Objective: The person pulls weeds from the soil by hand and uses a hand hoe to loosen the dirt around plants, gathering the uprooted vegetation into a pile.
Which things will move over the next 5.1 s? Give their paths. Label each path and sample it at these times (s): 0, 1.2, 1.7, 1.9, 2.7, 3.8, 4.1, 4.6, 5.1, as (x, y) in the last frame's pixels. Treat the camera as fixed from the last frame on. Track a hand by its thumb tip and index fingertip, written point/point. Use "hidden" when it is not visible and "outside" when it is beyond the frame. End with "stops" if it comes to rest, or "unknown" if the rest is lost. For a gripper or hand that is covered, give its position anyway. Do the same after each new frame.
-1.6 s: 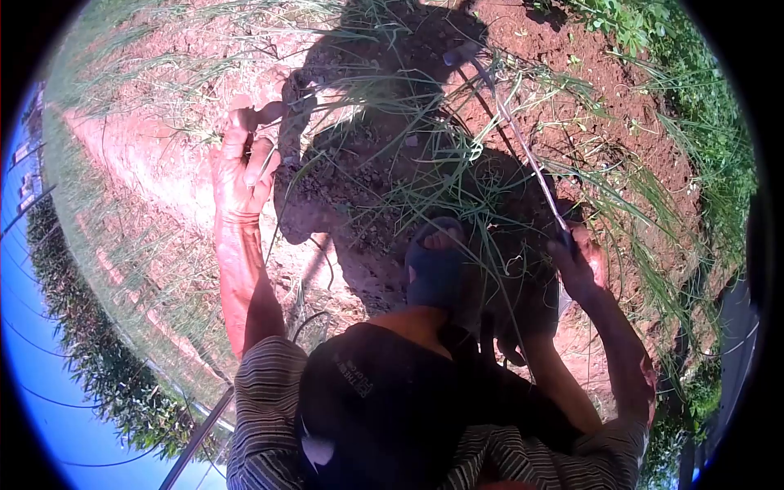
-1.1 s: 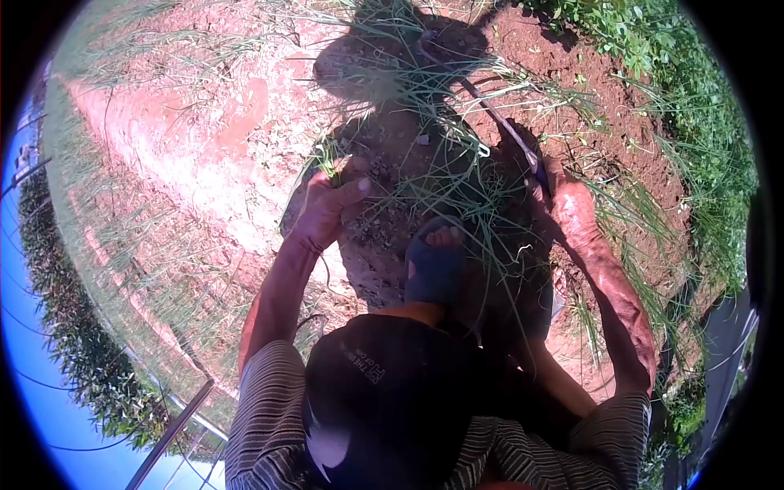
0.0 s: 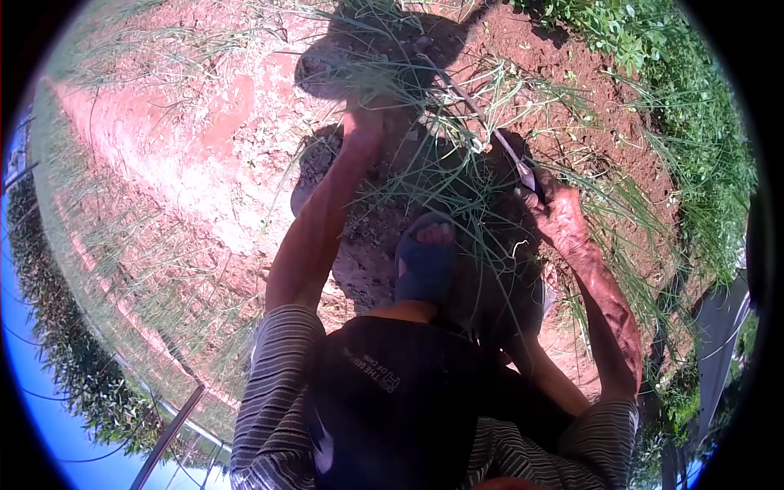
hand hoe with thin metal shaft: (481, 119) (555, 184) (553, 179) (553, 182) (560, 182) stops
small handful of weed sprigs: (364, 98) hidden hidden hidden (328, 77) (286, 101) (274, 109) (340, 76) (342, 73)
left hand: (381, 94)/(381, 91) (363, 79)/(363, 69) (368, 81)/(367, 73) (377, 70)/(372, 64) (346, 79)/(343, 72) (383, 77)/(374, 73) (302, 104)/(307, 104) (356, 81)/(350, 79) (358, 80)/(356, 76)
right hand: (524, 192)/(532, 173) (574, 304)/(582, 285) (569, 303)/(578, 287) (566, 304)/(579, 286) stops

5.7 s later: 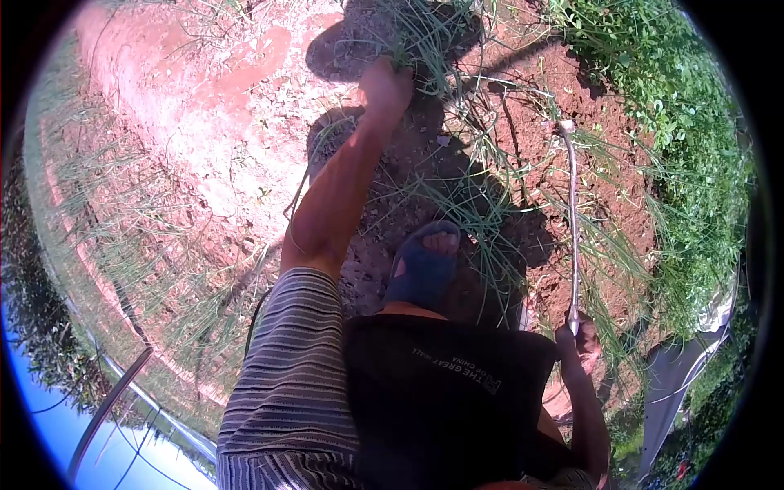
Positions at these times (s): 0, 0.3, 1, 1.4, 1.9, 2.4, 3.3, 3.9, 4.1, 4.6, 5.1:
hand hoe with thin metal shaft: (573, 220) (574, 221) (576, 224) (579, 221) (659, 283) (622, 366) (576, 332) (577, 330) (576, 329) (579, 325) (583, 318)
small handful of weed sprigs: (399, 56) (398, 56) (368, 55) outside hidden (615, 68) hidden hidden hidden hidden (612, 211)
left hand: (409, 70)/(397, 67) (410, 73)/(395, 72) (371, 71)/(374, 81) outside (670, 23)/(663, 54) (610, 86)/(588, 74) (589, 224)/(587, 214) (579, 218)/(580, 211) (580, 221)/(581, 214) (579, 231)/(577, 225) (611, 217)/(605, 211)
right hand: (557, 331)/(571, 315) (558, 331)/(570, 315) (561, 332)/(571, 318) (569, 326)/(579, 316) (603, 355)/(610, 350) (567, 411)/(563, 413) (528, 329)/(525, 331) (532, 322)/(527, 324) (533, 321)/(528, 323) (537, 321)/(532, 324) (539, 323)/(534, 326)

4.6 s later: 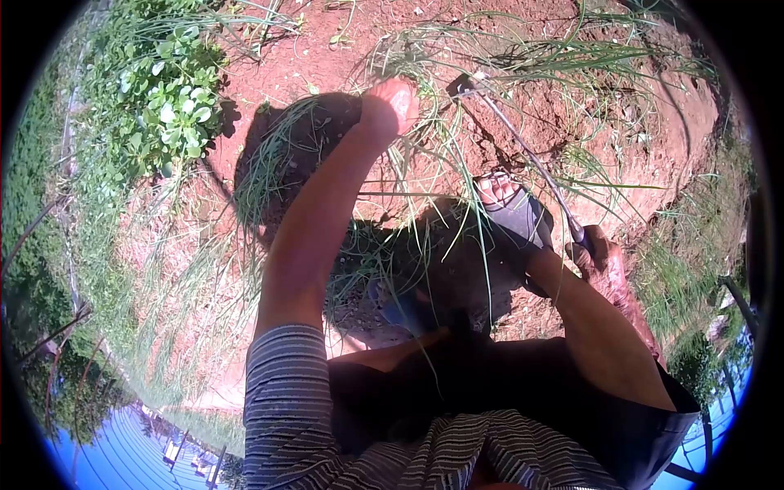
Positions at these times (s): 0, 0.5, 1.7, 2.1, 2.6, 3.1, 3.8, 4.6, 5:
hand hoe with thin metal shaft: (527, 149) (513, 145) (475, 123) (438, 125) stops
small handful of weed sprigs: hidden (330, 105) (240, 233) (202, 174) hidden hidden hidden hidden hidden
bunch of broad-leaved weeds with thick stems: (172, 100) (172, 100) (172, 100) (172, 100) (172, 100) (172, 100) (172, 100) (164, 151) (172, 142)
left hand: (404, 100)/(398, 99) (335, 111)/(336, 113) (256, 237)/(264, 228) (198, 189)/(198, 189) (234, 154)/(240, 155) (240, 148)/(242, 158) (249, 151)/(246, 152) (239, 144)/(229, 148) (252, 155)/(241, 147)
right hand: (494, 224)/(507, 218) (498, 223)/(510, 217) (513, 206)/(526, 205) (525, 224)/(537, 219) (257, 93)/(256, 90) (212, 75)/(212, 67) (194, 52)/(197, 49) (195, 73)/(196, 65) (197, 90)/(197, 90)

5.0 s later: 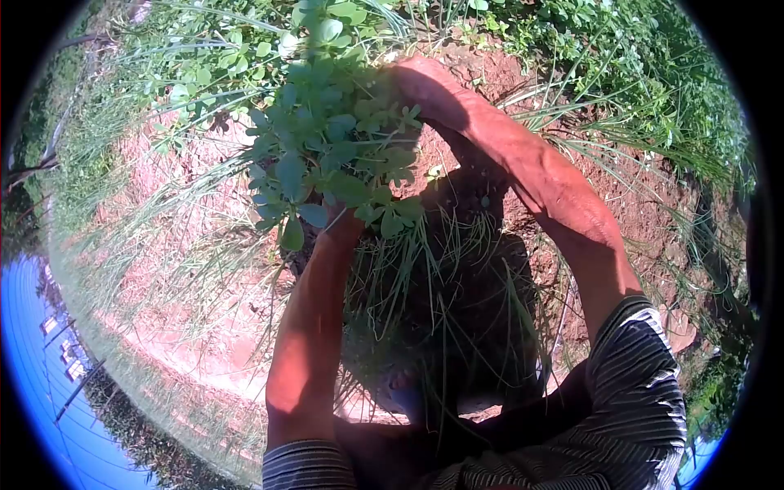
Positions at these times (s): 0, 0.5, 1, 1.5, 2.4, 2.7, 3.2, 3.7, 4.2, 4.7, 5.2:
bunch of broad-leaved weeds with thick stems: (331, 135) (310, 128) (505, 62) (249, 119) (252, 149) (234, 126) (242, 137) (250, 148) (242, 146) (255, 116) (258, 110)
left hand: (370, 193)/(363, 174) (376, 188)/(367, 177) (378, 186)/(366, 180) (375, 181)/(358, 180) (373, 183)/(355, 177) (372, 183)/(355, 178) (371, 186)/(352, 178) (368, 184)/(354, 182) (372, 181)/(353, 177) (366, 183)/(347, 172) (370, 185)/(352, 179)
right hand: (389, 91)/(383, 86) (362, 83)/(365, 75) (408, 58)/(404, 60) (312, 106)/(310, 85) (297, 108)/(285, 96) (301, 100)/(302, 98) (327, 89)/(330, 81) (318, 126)/(312, 109) (315, 127)/(314, 113) (332, 89)/(337, 68) (347, 55)/(342, 46)

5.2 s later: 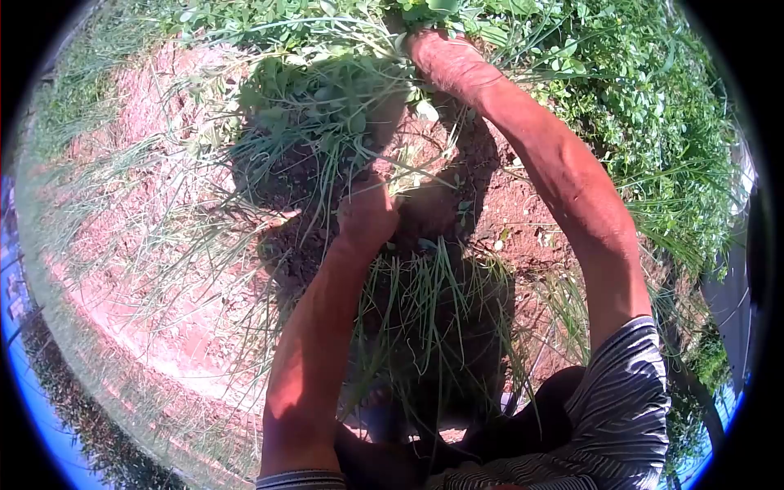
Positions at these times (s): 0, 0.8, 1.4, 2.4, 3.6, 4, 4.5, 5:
bunch of broad-leaved weeds with thick stems: (316, 83) (431, 17) (462, 269) hidden hidden hidden hidden hidden
left hand: (399, 202)/(380, 190) (388, 188)/(381, 183) (474, 338)/(474, 314) (309, 179)/(299, 170) (292, 149)/(263, 155) stops
right hand: (422, 64)/(418, 53) (535, 19)/(536, 22) (464, 350)/(485, 306) (570, 272)/(564, 250) (278, 88)/(287, 95) outside (314, 104)/(299, 91) (325, 58)/(325, 57)

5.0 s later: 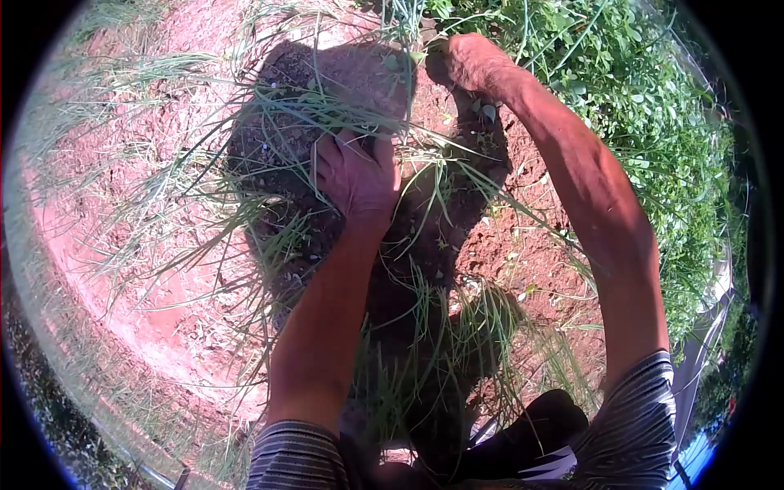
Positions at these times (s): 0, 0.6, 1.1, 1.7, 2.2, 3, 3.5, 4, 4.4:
left hand: (390, 138)/(343, 133) (385, 140)/(349, 135) (383, 139)/(346, 132) (393, 142)/(357, 129) (390, 139)/(361, 128) (388, 142)/(363, 141) (388, 144)/(364, 150) stops
right hand: (450, 68)/(446, 66) (385, 84)/(379, 71) (314, 79)/(315, 69) (350, 126)/(335, 120) (345, 106)/(336, 96) (470, 133)/(460, 124) (487, 138)/(484, 131) (487, 188)/(469, 177) (498, 171)/(485, 158)

